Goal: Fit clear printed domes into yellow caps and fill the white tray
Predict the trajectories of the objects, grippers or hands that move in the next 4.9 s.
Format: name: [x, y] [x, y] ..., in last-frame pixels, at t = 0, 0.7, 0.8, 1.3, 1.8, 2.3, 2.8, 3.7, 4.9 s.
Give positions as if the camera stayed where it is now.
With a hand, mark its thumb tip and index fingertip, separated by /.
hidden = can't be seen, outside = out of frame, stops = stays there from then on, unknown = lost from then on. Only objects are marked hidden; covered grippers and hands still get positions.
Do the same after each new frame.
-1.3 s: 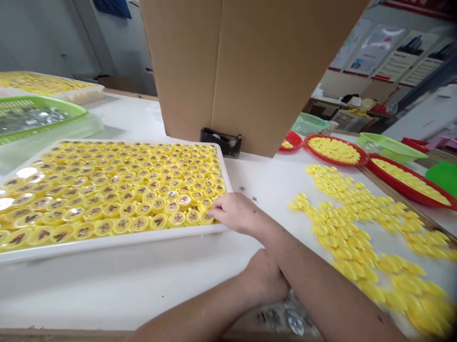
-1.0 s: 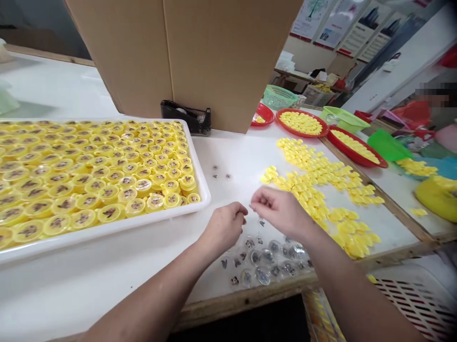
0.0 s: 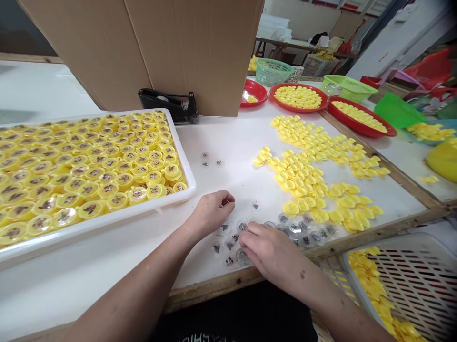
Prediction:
yellow plastic cap: [291, 208] [291, 208] [291, 208] [289, 207] [230, 197] [231, 193] [239, 195] [240, 195] [240, 200]
clear printed dome: [256, 206] [256, 206] [256, 206] [256, 206] [257, 203] [258, 200] [244, 195] [242, 195] [243, 201]
left hand: [232, 204]/[236, 205] [238, 208]/[238, 210] [238, 208]/[238, 209] [238, 205]/[238, 206] [230, 189]/[236, 189] [225, 187]/[232, 183] [236, 191]/[242, 185] [243, 192]/[246, 183] [243, 206]/[249, 192]
right hand: [249, 245]/[249, 254] [299, 207]/[295, 211] [304, 205]/[299, 208] [292, 209]/[288, 203] [248, 201]/[246, 192] [261, 196]/[253, 191] [247, 194]/[245, 188] [248, 200]/[244, 192] [251, 206]/[243, 197]

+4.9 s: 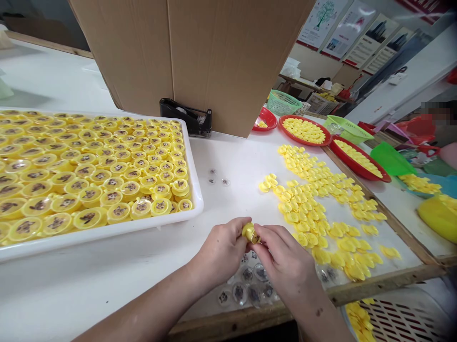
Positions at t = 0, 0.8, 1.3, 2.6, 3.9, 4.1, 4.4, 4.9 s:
yellow plastic cap: [249, 232] [250, 232] [250, 231] [242, 212] [176, 193] [173, 192] [176, 196] [176, 196]
clear printed dome: [250, 232] [251, 231] [250, 230] [243, 212] [176, 192] [173, 191] [176, 195] [176, 195]
left hand: [251, 239]/[257, 223] [261, 242]/[257, 231] [256, 236]/[254, 230] [239, 208]/[235, 215] [258, 227]/[256, 235] [257, 224]/[254, 232] [251, 239]/[251, 239] [248, 234]/[249, 234]
right hand: [259, 241]/[252, 228] [264, 243]/[255, 226] [258, 242]/[256, 226] [240, 214]/[235, 204] [182, 197]/[168, 197] [180, 196]/[165, 196] [189, 196]/[173, 190] [293, 196]/[286, 199]

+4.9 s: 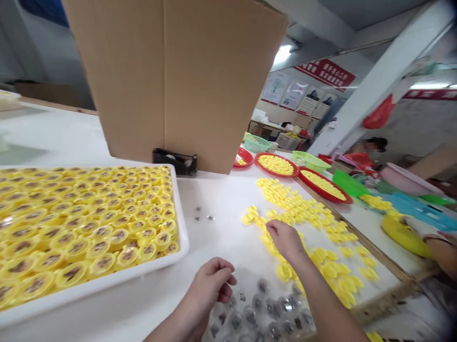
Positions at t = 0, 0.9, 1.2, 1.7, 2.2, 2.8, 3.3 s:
yellow plastic cap: [267, 233] [220, 263] [217, 252] [219, 252] [228, 258] [231, 262] [233, 264]
clear printed dome: hidden hidden hidden [221, 291] [234, 256] [235, 262] [236, 264]
left hand: [233, 271]/[233, 271] [217, 246]/[225, 257] [212, 246]/[219, 244] [215, 246]/[221, 241] [225, 254]/[226, 249] [235, 262]/[234, 252] [237, 267]/[233, 257]
right hand: [271, 227]/[267, 230] [227, 265]/[217, 259] [231, 277]/[230, 283] [228, 295]/[218, 290] [236, 259]/[238, 251] [237, 271]/[235, 260] [243, 274]/[234, 258]

